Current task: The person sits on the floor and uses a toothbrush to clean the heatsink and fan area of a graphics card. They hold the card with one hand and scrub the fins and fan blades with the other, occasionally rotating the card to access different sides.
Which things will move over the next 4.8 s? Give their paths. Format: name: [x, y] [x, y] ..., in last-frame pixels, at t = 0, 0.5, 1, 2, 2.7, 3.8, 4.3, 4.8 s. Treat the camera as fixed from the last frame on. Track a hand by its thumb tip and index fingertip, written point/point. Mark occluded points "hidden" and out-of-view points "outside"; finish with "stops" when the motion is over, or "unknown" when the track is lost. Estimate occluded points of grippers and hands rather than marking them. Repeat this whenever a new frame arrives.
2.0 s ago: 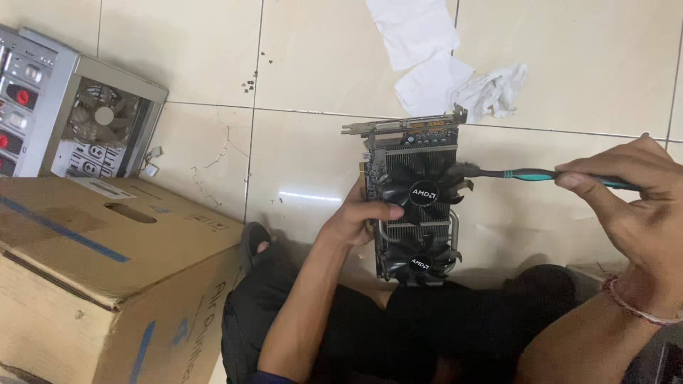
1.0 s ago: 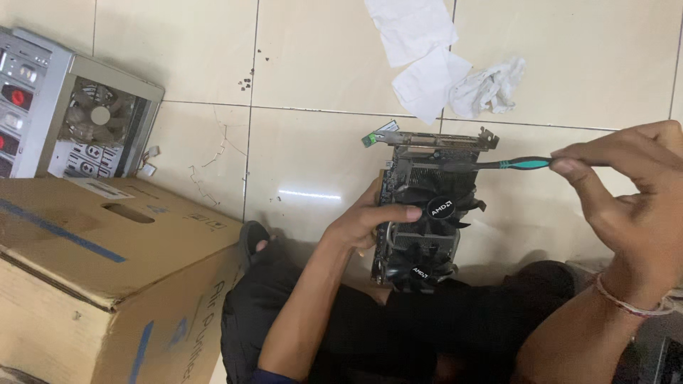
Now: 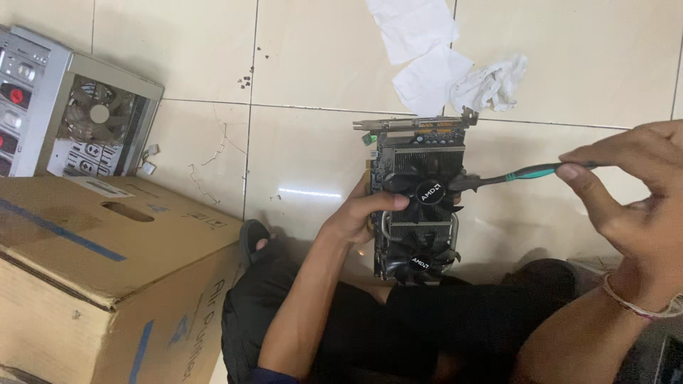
AMD dual-fan graphics card: [417, 203] [421, 204] [418, 204] [425, 212] [428, 214] [384, 167] stops
black and teal toothbrush: [541, 171] [549, 160] [532, 161] [518, 154] [487, 159] [457, 169] [443, 160] [468, 159]
left hand: [410, 210]/[439, 173] [407, 217]/[413, 175] [408, 213]/[415, 184] [418, 228]/[430, 178] [422, 221]/[431, 181] [332, 150]/[374, 132] [323, 144]/[356, 128] [328, 147]/[362, 138]
right hand: [560, 164]/[564, 165] [568, 154]/[563, 156] [550, 156]/[547, 154] [535, 151]/[531, 152] [498, 157]/[496, 161] [467, 173]/[465, 168] [450, 162]/[453, 160] [479, 162]/[471, 157]

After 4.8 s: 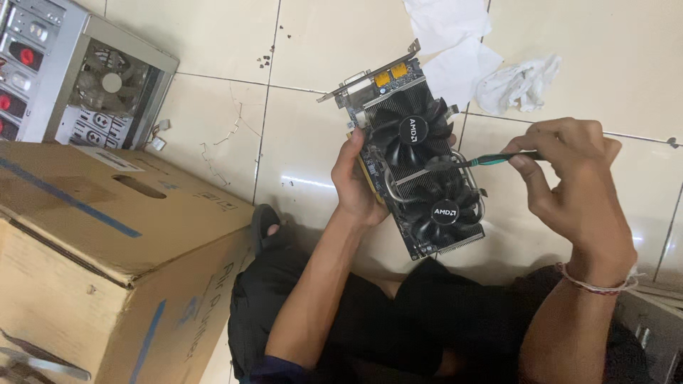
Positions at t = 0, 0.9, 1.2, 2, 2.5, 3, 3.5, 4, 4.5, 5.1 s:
AMD dual-fan graphics card: [412, 158] [394, 148] [362, 133] [358, 130] [365, 133] [377, 136] [386, 134] [403, 114] [389, 104] [384, 104]
black and teal toothbrush: [502, 158] [523, 155] [527, 151] [490, 174] [497, 176] [479, 157] [511, 123] [477, 124] [502, 135] [464, 175]
left hand: [358, 135]/[393, 127] [324, 129]/[387, 103] [296, 133]/[344, 96] [295, 132]/[335, 96] [344, 137]/[363, 95] [380, 144]/[375, 108] [382, 156]/[388, 139] [412, 147]/[400, 113] [412, 160]/[402, 135] [419, 160]/[388, 127]
right hand: [513, 162]/[505, 157] [547, 162]/[530, 161] [560, 154]/[543, 154] [508, 175]/[495, 177] [510, 174]/[502, 174] [496, 168]/[486, 162] [484, 158]/[486, 139] [441, 169]/[440, 148] [504, 155]/[492, 158] [473, 198]/[470, 192]

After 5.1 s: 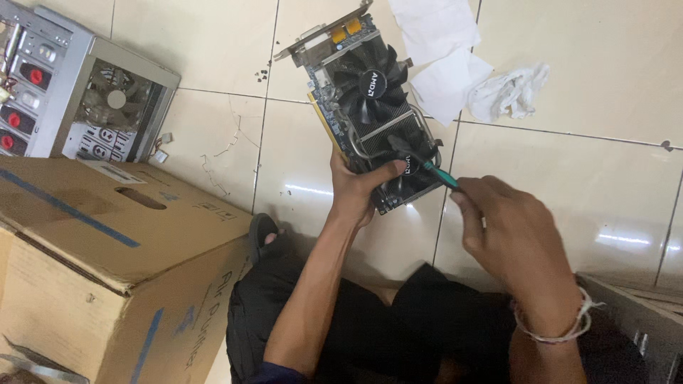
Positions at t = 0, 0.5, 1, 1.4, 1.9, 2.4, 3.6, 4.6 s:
AMD dual-fan graphics card: [371, 115] [373, 115] [373, 112] [370, 113] [375, 115] [364, 113] [394, 128] [418, 143]
black and teal toothbrush: [450, 182] [464, 178] [457, 185] [463, 186] [490, 189] [438, 203] [508, 162] [499, 199]
left hand: [406, 169]/[376, 137] [404, 171]/[377, 140] [412, 173]/[375, 133] [409, 171]/[375, 136] [409, 171]/[373, 134] [405, 166]/[364, 134] [389, 180]/[388, 149] [410, 197]/[405, 158]
right hand: [459, 204]/[457, 198] [475, 199]/[470, 193] [466, 203]/[458, 205] [474, 209]/[473, 206] [499, 208]/[496, 201] [431, 230]/[434, 228] [530, 168]/[499, 154] [501, 211]/[490, 201]

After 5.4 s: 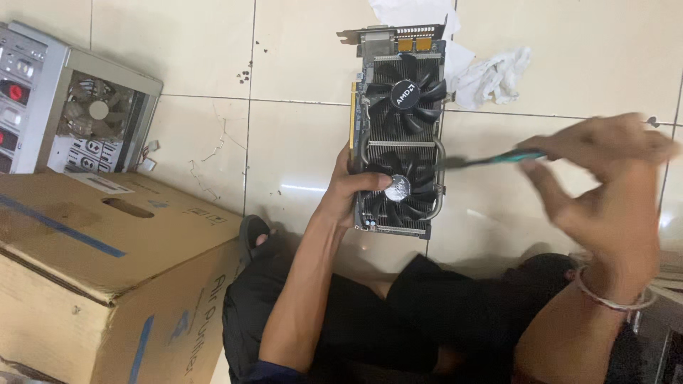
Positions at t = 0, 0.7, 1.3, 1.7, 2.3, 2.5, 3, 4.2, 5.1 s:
AMD dual-fan graphics card: [398, 132] [391, 129] [369, 120] [369, 120] [371, 120] [369, 120] [371, 119] [373, 123] [366, 123]
black and teal toothbrush: [526, 156] [506, 167] [470, 191] [471, 169] [503, 151] [514, 148] [477, 159] [457, 189] [478, 169]
left hand: [389, 187]/[387, 147] [386, 182]/[379, 144] [380, 169]/[371, 146] [372, 165]/[364, 141] [372, 165]/[371, 142] [372, 166]/[368, 143] [376, 168]/[373, 141] stops
right hand: [521, 164]/[519, 153] [502, 177]/[498, 167] [479, 199]/[473, 208] [467, 174]/[471, 166] [501, 155]/[507, 145] [508, 153]/[515, 142] [476, 156]/[472, 156] [467, 194]/[465, 204] [470, 174]/[475, 168]

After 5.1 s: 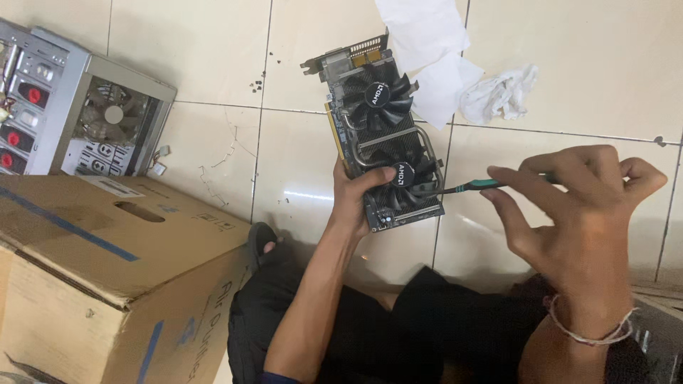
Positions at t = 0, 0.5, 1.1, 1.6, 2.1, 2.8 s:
AMD dual-fan graphics card: [381, 135] [393, 134] [378, 132] [372, 131] [367, 131] [388, 134]
black and teal toothbrush: [493, 183] [499, 192] [485, 193] [504, 190] [468, 187] [487, 186]
left hand: [394, 176]/[382, 152] [419, 187]/[392, 147] [395, 177]/[376, 150] [388, 173]/[371, 147] [384, 169]/[369, 143] [407, 185]/[385, 147]
right hand: [485, 189]/[490, 183] [490, 202]/[492, 196] [486, 203]/[489, 198] [511, 193]/[512, 191] [472, 193]/[477, 194] [490, 181]/[490, 190]

